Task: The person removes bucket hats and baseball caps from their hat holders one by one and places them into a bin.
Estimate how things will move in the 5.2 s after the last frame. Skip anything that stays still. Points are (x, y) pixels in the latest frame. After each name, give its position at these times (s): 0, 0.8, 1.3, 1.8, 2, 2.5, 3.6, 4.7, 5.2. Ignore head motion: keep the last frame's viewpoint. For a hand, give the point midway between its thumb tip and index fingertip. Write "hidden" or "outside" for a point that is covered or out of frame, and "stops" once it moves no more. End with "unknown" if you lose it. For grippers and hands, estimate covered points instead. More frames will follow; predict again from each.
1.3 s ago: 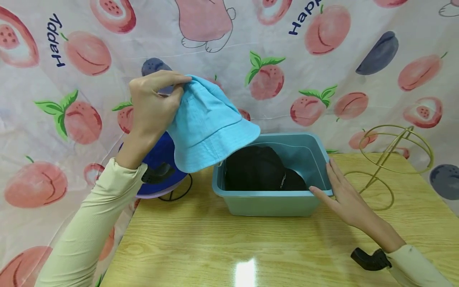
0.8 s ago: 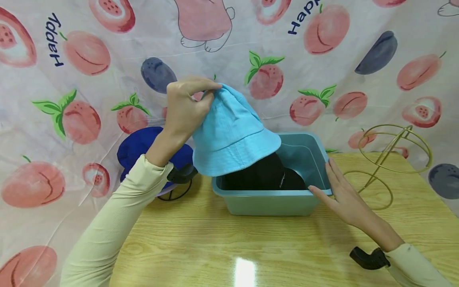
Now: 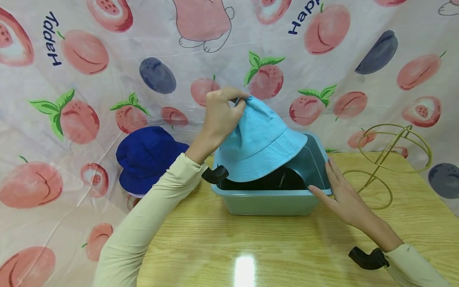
light blue bucket hat: (260, 142) (274, 161) (270, 170) (270, 167) (269, 167) (260, 167) stops
left hand: (247, 97) (270, 123) (282, 149) (278, 159) (277, 158) (259, 140) (205, 132) (165, 129) (154, 129)

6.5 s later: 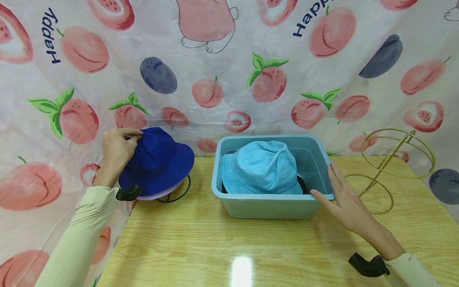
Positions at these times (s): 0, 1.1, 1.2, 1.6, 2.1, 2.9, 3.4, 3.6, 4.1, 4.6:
dark blue bucket hat: (156, 161) (153, 147) (152, 147) (152, 143) (154, 135) (169, 125) (197, 121) (206, 119) (233, 124) (255, 130)
left hand: (142, 133) (129, 115) (129, 113) (127, 107) (132, 90) (147, 69) (175, 64) (187, 62) (215, 69) (240, 77)

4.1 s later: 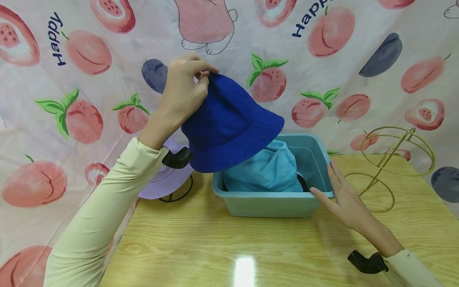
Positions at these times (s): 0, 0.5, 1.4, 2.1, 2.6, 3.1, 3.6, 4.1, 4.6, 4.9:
dark blue bucket hat: (229, 125) (250, 130) (276, 154) (274, 164) (274, 163) (275, 161) (273, 160) (267, 158) stops
left hand: (213, 71) (238, 78) (274, 107) (288, 129) (289, 139) (285, 155) (279, 148) (253, 139) (227, 134) (213, 135)

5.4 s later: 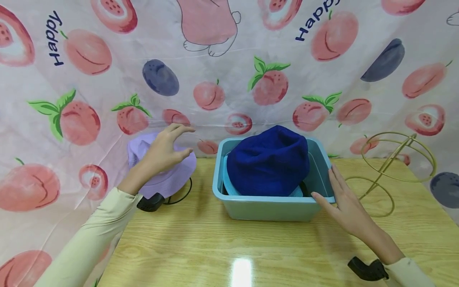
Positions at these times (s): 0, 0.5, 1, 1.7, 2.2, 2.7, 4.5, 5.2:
lavender bucket hat: (166, 171) (166, 171) (166, 171) (160, 166) (160, 166) (159, 167) (143, 157) (138, 152)
left hand: (196, 141) (177, 143) (160, 142) (152, 137) (152, 135) (153, 136) (122, 132) (110, 117)

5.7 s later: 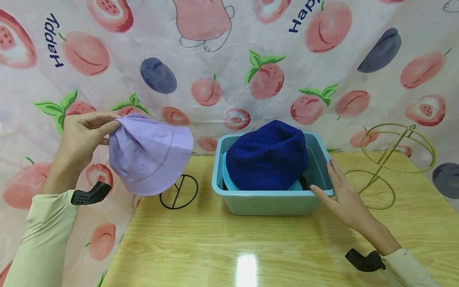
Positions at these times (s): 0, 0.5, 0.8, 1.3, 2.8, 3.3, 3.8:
lavender bucket hat: (149, 154) (157, 146) (169, 136) (192, 124) (257, 127) (273, 150) hidden
left hand: (124, 120) (133, 106) (143, 93) (168, 75) (249, 79) (277, 102) unknown

